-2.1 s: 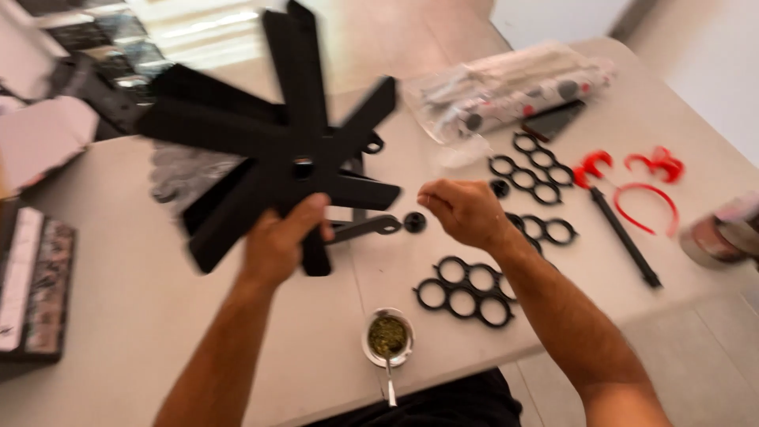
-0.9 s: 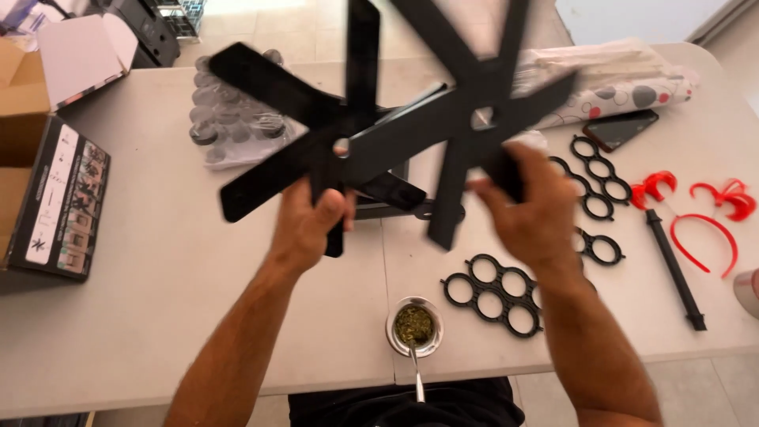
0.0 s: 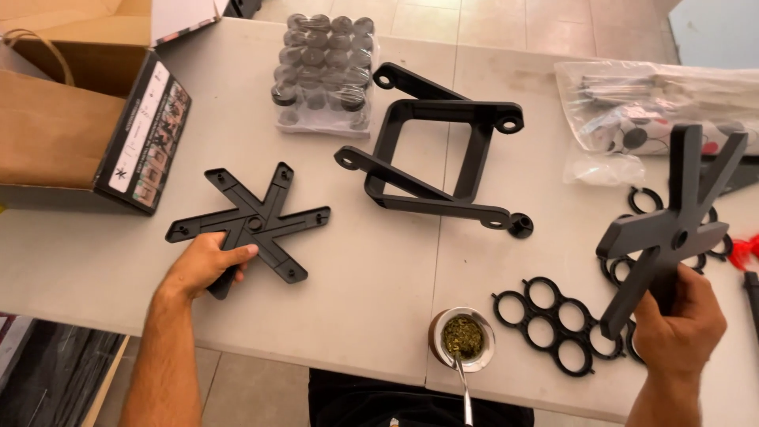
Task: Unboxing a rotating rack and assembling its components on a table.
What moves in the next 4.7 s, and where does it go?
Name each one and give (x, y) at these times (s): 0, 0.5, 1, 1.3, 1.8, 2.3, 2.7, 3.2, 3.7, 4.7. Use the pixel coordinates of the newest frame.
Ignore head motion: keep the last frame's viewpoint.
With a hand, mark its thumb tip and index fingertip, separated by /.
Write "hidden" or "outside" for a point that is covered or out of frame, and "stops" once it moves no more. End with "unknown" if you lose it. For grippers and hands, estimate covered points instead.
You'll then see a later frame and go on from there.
black six-armed star plate: (677, 238) (675, 259) (643, 218) (615, 201) (513, 173) (415, 132) (427, 159) (458, 135) (444, 135) (463, 152)
black axle rod: (753, 302) (753, 302) (753, 302) (753, 302) (753, 302) outside outside (594, 170) (566, 168) (585, 177)
left hand: (256, 248)/(242, 257) (250, 237)/(222, 227) (434, 233)/(434, 205) (513, 228)/(508, 196) (511, 197)/(485, 154) (429, 167)/(430, 141) (440, 200)/(472, 146) (453, 212)/(507, 121) (458, 202)/(485, 111) (475, 208)/(484, 101)
right hand: (636, 280)/(668, 264) (638, 299)/(663, 281) (576, 258)/(615, 249) (569, 241)/(603, 236) (513, 288)/(537, 229) (758, 368)/outside outside (641, 207)/(669, 186) (612, 199)/(638, 177) (625, 204)/(652, 181)

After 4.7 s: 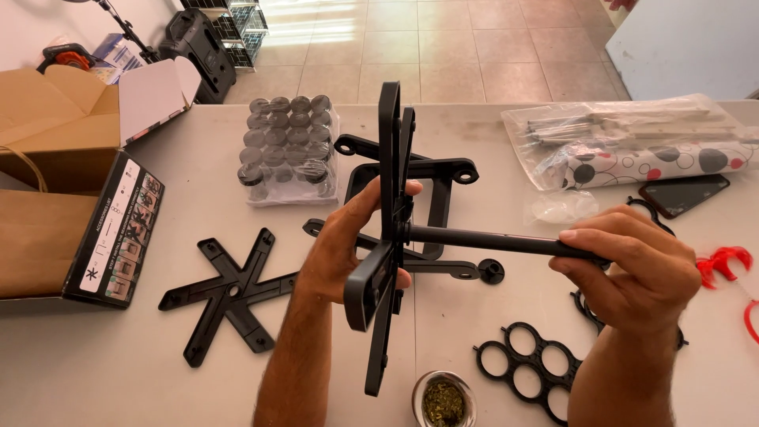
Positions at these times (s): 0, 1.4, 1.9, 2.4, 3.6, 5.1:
black six-armed star plate: (393, 232) (397, 241) (400, 237) (404, 233) (410, 225) (619, 183)
black axle rod: (504, 243) (501, 248) (504, 244) (508, 241) (504, 239) (637, 190)
black U-shaped stand bracket: (355, 192) (355, 192) (355, 192) (355, 192) (355, 192) (359, 213)
left hand: (411, 283)/(405, 185) (413, 292)/(397, 185) (418, 285)/(398, 176) (419, 283)/(406, 175) (420, 277)/(414, 181) (438, 279)/(433, 259)
right hand: (550, 259)/(568, 236) (551, 264)/(565, 237) (552, 262)/(565, 235) (552, 256)/(568, 232) (547, 253)/(561, 233) (665, 207)/(666, 223)

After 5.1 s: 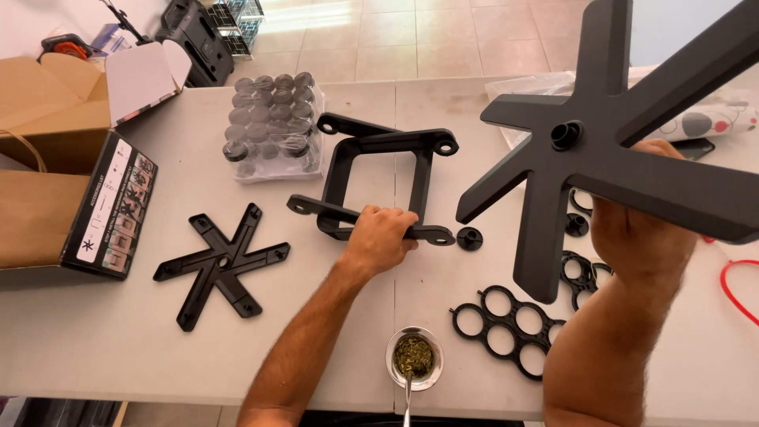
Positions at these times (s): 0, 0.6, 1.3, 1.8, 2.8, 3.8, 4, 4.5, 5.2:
black six-armed star plate: (566, 135) (509, 163) (456, 152) (473, 136) (486, 150) (473, 146) (472, 148) (454, 165) (395, 184)
black axle rod: (572, 136) (513, 167) (463, 187) hidden hidden hidden hidden hidden hidden
black U-shaped stand bracket: (420, 184) (427, 247) (422, 263) (421, 263) (431, 257) (430, 265) (417, 259) (399, 257) (408, 261)
black U-shaped stand bracket: (336, 184) (341, 206) (348, 198) (366, 197) (389, 198) (408, 197) (401, 199) (390, 201) (483, 145)
left hand: (415, 247)/(410, 228) (381, 296)/(381, 281) (372, 281)/(358, 257) (346, 217)/(325, 180) (345, 183)/(333, 142) (382, 214)/(379, 198) (376, 203)/(371, 195) (353, 168)/(336, 156) (349, 177)/(338, 161)
right hand: (606, 156)/(610, 173) (487, 166)/(498, 171) (456, 183)/(465, 188) (462, 175)/(468, 180) (475, 171)/(484, 156) (496, 166)/(502, 156) (501, 168)/(504, 172) (484, 181)/(487, 167) (413, 221)/(426, 225)

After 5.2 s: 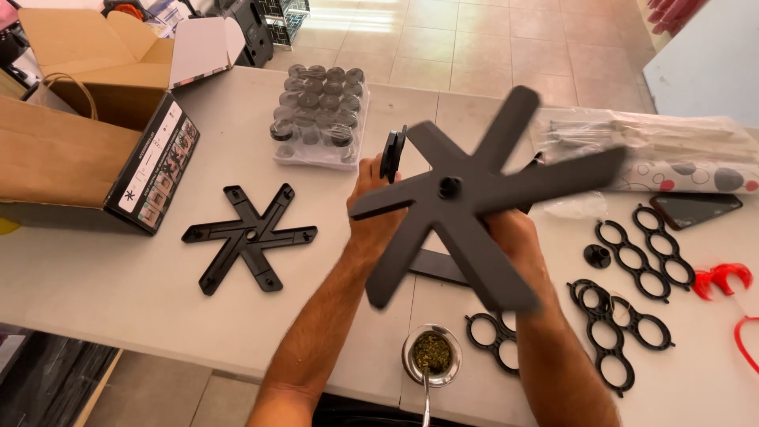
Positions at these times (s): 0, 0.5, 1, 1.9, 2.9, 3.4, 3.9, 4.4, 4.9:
black six-armed star plate: (449, 187) (476, 210) (408, 161) (460, 157) (490, 98) (537, 99) (576, 100) (570, 153) (547, 182)
black axle rod: hidden hidden hidden hidden hidden (476, 170) (507, 181) (515, 208) (474, 216)
black U-shaped stand bracket: (436, 266) (428, 275) (433, 273) (418, 277) (403, 263) (354, 243) (344, 243) (361, 248) (365, 253)
black U-shaped stand bracket: (531, 166) (416, 207) (423, 213) (412, 213) (425, 215) (378, 194) (383, 200) (400, 205) (403, 207)
left hand: (394, 176)/(386, 159) (385, 184)/(383, 166) (388, 181)/(387, 175) (386, 184)/(380, 165) (389, 168)/(388, 144) (356, 138)/(355, 114) (381, 141)/(388, 119) (413, 146)/(436, 115) (418, 153)/(448, 117)
right hand: (461, 225)/(473, 231) (487, 243)/(490, 249) (426, 177)/(429, 184) (453, 191)/(448, 193) (483, 156)/(476, 166) (498, 120)/(488, 136) (543, 126)/(526, 140) (556, 178)/(531, 176) (525, 196)/(495, 186)

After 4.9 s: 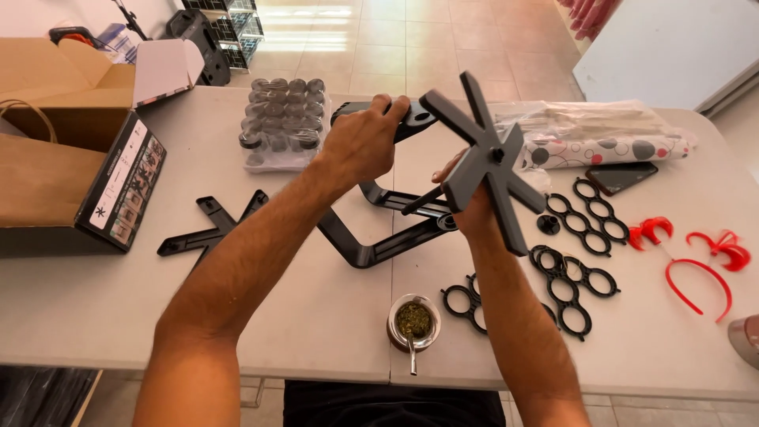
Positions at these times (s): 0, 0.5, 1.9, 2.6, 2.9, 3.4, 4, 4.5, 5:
black six-armed star plate: (495, 155) (490, 160) (401, 140) (363, 132) (349, 155) (351, 163) (358, 177) (363, 186) (364, 178)
black axle rod: (436, 193) (446, 202) hidden hidden (366, 160) (375, 169) hidden hidden hidden
black U-shaped stand bracket: (342, 238) (333, 245) (340, 245) (346, 265) (386, 252) (385, 246) (389, 248) (385, 251) (388, 258)
black U-shaped stand bracket: (372, 192) (373, 191) (382, 197) (373, 208) (381, 220) (393, 217) (436, 145) (436, 150) (442, 151)
left hand: (380, 141)/(404, 107) (372, 147)/(389, 105) (367, 146)/(369, 112) (344, 168)/(338, 136) (354, 207)/(320, 133) (355, 207)/(323, 143) (357, 209)/(330, 149) (354, 202)/(334, 148) (359, 207)/(336, 146)
right hand: (478, 169)/(452, 165) (467, 166)/(451, 174) (402, 152)/(392, 156) (369, 154)/(370, 163) (363, 167)/(362, 157) (361, 170)/(355, 169) (372, 171)/(376, 179) (375, 184)/(378, 187) (372, 182)/(378, 189)

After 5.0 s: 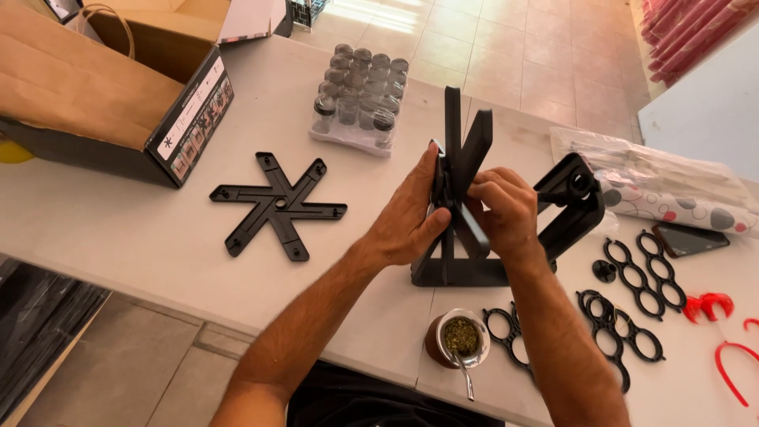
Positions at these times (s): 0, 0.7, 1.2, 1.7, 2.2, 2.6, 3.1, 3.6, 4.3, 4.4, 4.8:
black six-armed star plate: (455, 184) (460, 184) (459, 183) (451, 181) (441, 176) (441, 175) (438, 168) stops
black axle rod: hidden (543, 203) (527, 202) (514, 201) (501, 200) (496, 199) (494, 192) (499, 192) stops
black U-shaped stand bracket: (463, 274) (473, 273) (466, 276) (468, 266) (460, 262) (458, 266) (450, 266) (457, 257) (458, 261) (459, 263) (457, 258)
black U-shaped stand bracket: (557, 180) (466, 220) (469, 224) (465, 234) stops
left hand: (451, 215)/(433, 143) (455, 230)/(439, 143) (442, 221)/(441, 143) (435, 211)/(429, 148) (425, 206)/(421, 146) (425, 204)/(423, 145) (424, 200)/(421, 138) (424, 201)/(421, 137) stops
right hand: (460, 190)/(464, 199) (474, 194)/(468, 200) (467, 187)/(466, 195) (459, 195)/(463, 181) (535, 234)/(546, 207) (546, 220)/(546, 208) (543, 214)/(543, 200) (543, 219)/(547, 194) (566, 228)/(578, 194) (568, 227)/(581, 195) (563, 223)/(573, 197)

